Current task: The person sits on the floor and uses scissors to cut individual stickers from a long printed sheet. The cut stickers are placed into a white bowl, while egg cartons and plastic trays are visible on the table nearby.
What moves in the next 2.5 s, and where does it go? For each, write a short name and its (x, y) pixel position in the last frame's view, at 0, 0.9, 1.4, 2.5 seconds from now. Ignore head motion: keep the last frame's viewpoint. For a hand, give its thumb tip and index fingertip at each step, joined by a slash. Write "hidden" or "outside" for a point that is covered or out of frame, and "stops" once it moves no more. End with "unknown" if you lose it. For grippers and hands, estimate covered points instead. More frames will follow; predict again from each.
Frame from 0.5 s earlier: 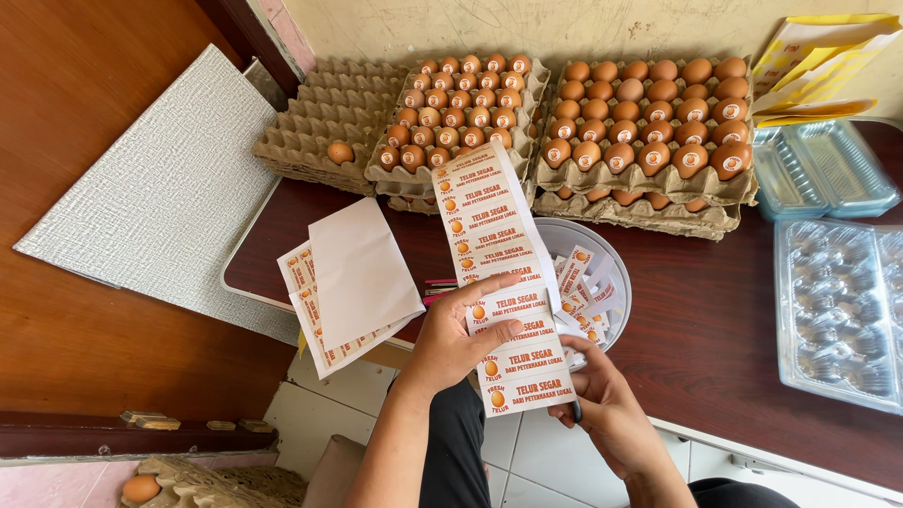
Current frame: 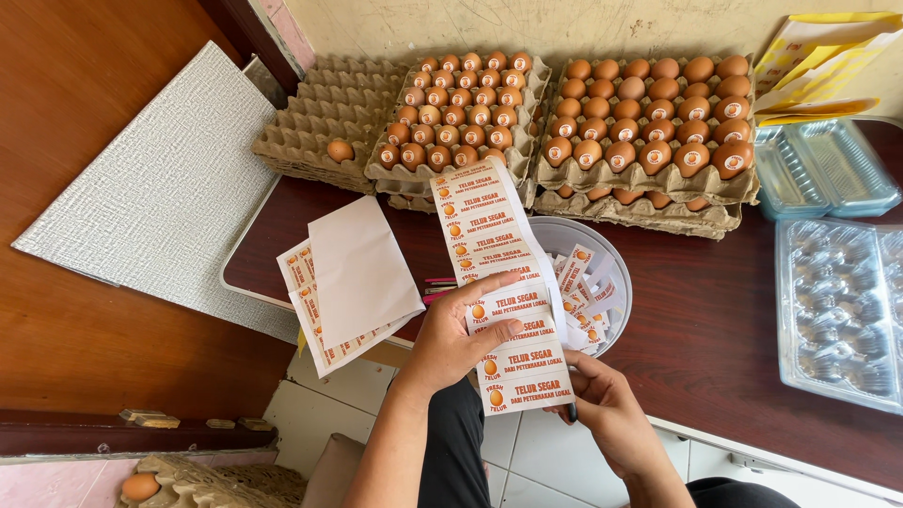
long printed sticker sheet: (501, 275) (503, 248) (511, 239) (506, 238)
left hand: (519, 323)/(520, 277) (525, 334)/(528, 280) stops

